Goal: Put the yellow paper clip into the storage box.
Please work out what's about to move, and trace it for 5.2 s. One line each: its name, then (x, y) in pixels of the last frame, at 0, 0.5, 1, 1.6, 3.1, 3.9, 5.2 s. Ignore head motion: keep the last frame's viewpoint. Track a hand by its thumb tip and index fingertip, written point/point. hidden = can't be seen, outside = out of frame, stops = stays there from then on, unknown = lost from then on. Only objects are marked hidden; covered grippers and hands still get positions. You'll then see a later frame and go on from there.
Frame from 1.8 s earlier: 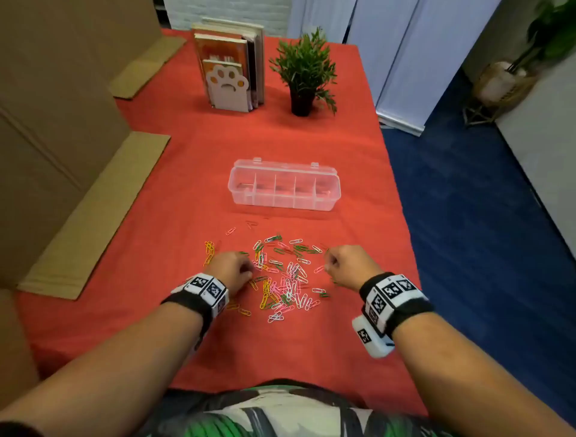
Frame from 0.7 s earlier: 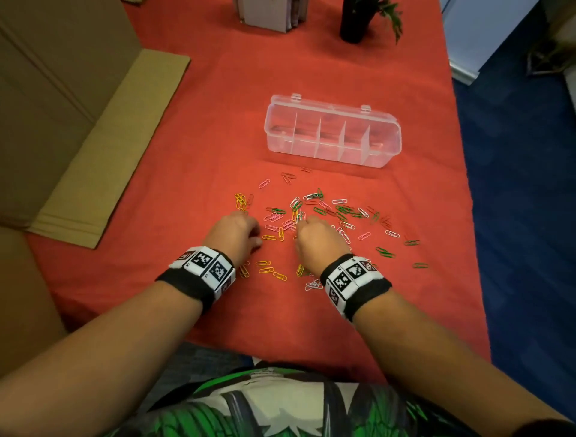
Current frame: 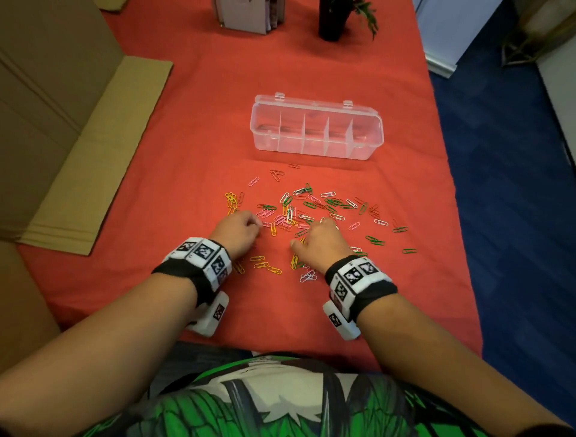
bunch of yellow paper clips: (231, 201) (231, 201) (231, 201) (231, 200) (232, 219) hidden hidden
bunch of yellow paper clips: (296, 255) (310, 225) (310, 227) hidden hidden hidden hidden
left hand: (253, 225)/(261, 230) (230, 212)/(228, 214) (233, 219)/(230, 212) (223, 206)/(232, 204) (239, 199)/(247, 201) (259, 264)/(256, 259) (245, 233)/(244, 232)
right hand: (292, 240)/(311, 236) (313, 228)/(314, 225) (317, 222)/(308, 218) (280, 223)/(279, 213) (298, 202)/(295, 204) (292, 258)/(294, 247) (292, 247)/(287, 245)

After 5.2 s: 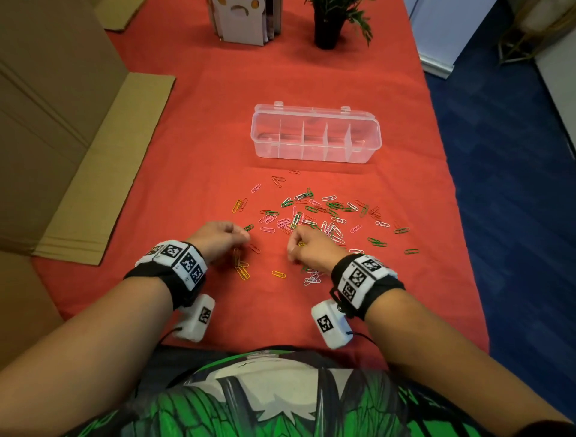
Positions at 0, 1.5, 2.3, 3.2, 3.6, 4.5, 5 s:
bunch of yellow paper clips: hidden hidden hidden hidden hidden (269, 201) (261, 132)
bunch of yellow paper clips: hidden hidden hidden hidden (333, 225) (337, 216) (335, 175)
left hand: (249, 238)/(248, 238) (237, 197)/(237, 210) (234, 210)/(232, 210) (292, 240)/(278, 245) (294, 230)/(297, 229) (270, 195)/(274, 198) (262, 116)/(263, 107)
right hand: (295, 251)/(290, 249) (313, 221)/(305, 225) (297, 227)/(294, 222) (330, 245)/(331, 250) (337, 223)/(328, 222) (331, 211)/(321, 200) (336, 188)/(321, 172)

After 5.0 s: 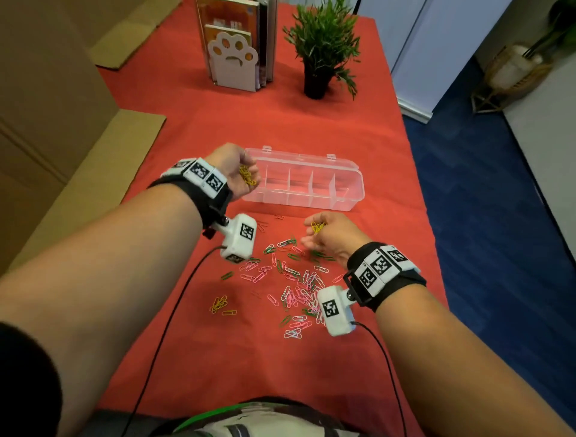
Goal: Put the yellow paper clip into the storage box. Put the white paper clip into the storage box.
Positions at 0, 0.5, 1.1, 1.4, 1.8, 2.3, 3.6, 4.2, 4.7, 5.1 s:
bunch of yellow paper clips: (318, 228) (309, 195) (247, 183) (247, 183) hidden hidden hidden hidden hidden hidden
small bunch of yellow paper clips: (220, 305) (220, 305) (220, 305) (221, 301) (218, 298) (237, 276) (254, 183) (254, 183) hidden hidden
left hand: (248, 167)/(249, 159) (244, 172)/(249, 163) (217, 296)/(211, 286) (221, 305)/(215, 295) (214, 301)/(217, 300) (235, 286)/(235, 283) (228, 203)/(232, 197) (293, 324)/(293, 313) (278, 306)/(279, 298) (267, 280)/(272, 279)
right hand: (319, 240)/(304, 224) (304, 202)/(294, 192) (259, 183)/(248, 181) (237, 295)/(237, 297) (246, 308)/(243, 299) (275, 305)/(265, 294) (276, 178)/(265, 172) (325, 288)/(325, 291) (321, 302)/(316, 296) (340, 292)/(327, 282)

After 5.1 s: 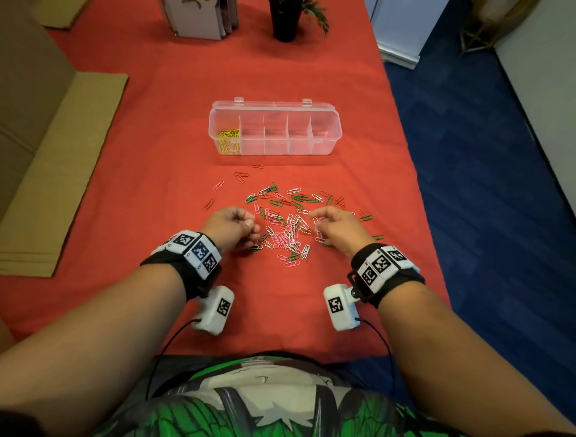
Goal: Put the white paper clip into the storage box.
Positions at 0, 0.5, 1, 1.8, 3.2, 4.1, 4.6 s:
bunch of white paper clips: (251, 223) (248, 228) (244, 234) hidden (243, 212) (248, 213) (251, 214)
left hand: (250, 225)/(253, 221) (263, 246)/(266, 237) (240, 213)/(254, 216) (252, 237)/(254, 237) (243, 206)/(250, 207) (268, 241)/(263, 242) (252, 203)/(256, 209)
right hand: (322, 229)/(308, 220) (310, 243)/(315, 249) (303, 213)/(302, 213) (313, 229)/(312, 233) (305, 230)/(303, 230) (313, 234)/(313, 235) (322, 235)/(315, 223)

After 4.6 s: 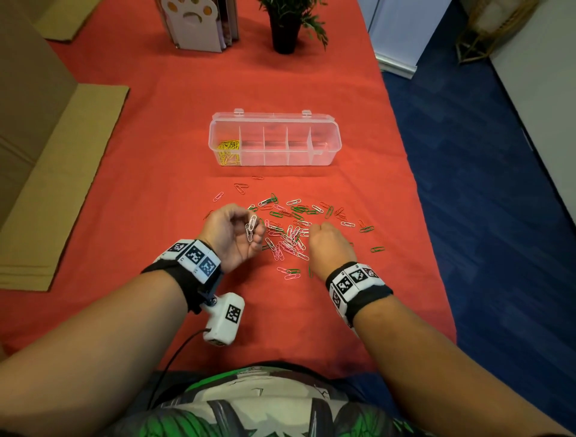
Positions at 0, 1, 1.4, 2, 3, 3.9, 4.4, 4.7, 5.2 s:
bunch of white paper clips: hidden hidden (324, 227) hidden (321, 242) (317, 228) (315, 234) hidden hidden
left hand: (251, 216)/(255, 223) (269, 245)/(267, 244) (263, 222)/(263, 215) (291, 241)/(292, 231) (274, 241)/(268, 245) (254, 237)/(262, 235) (268, 232)/(266, 239) (244, 223)/(256, 225) (271, 213)/(270, 229)
right hand: (322, 246)/(315, 235) (328, 244)/(327, 239) (324, 227)/(322, 221) (306, 244)/(308, 240) (313, 233)/(309, 231) (311, 232)/(301, 224) (307, 225)/(299, 217) (288, 234)/(286, 229) (315, 221)/(305, 215)

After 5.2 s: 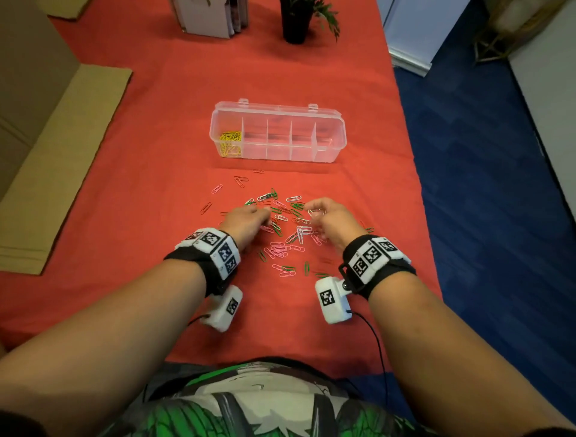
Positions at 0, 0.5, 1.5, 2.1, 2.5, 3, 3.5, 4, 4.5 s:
bunch of white paper clips: hidden hidden (262, 214) (260, 210) (259, 207) (258, 204) (249, 130) (254, 141) (254, 141)
bunch of white paper clips: hidden hidden (329, 225) (327, 220) (326, 216) (324, 211) (318, 185) (280, 139) (254, 139)
left hand: (269, 209)/(268, 225) (265, 234)/(269, 229) (264, 202)/(276, 202) (279, 223)/(275, 222) (279, 217)/(273, 221) (259, 191)/(268, 193) (254, 102)/(257, 109) (217, 166)/(219, 157) (218, 206)/(225, 203)
right hand: (315, 219)/(305, 213) (308, 226)/(305, 235) (314, 211)/(312, 208) (315, 233)/(306, 224) (310, 226)/(306, 223) (309, 197)/(305, 186) (310, 175)/(297, 165) (287, 132)/(268, 128) (268, 132)/(249, 124)

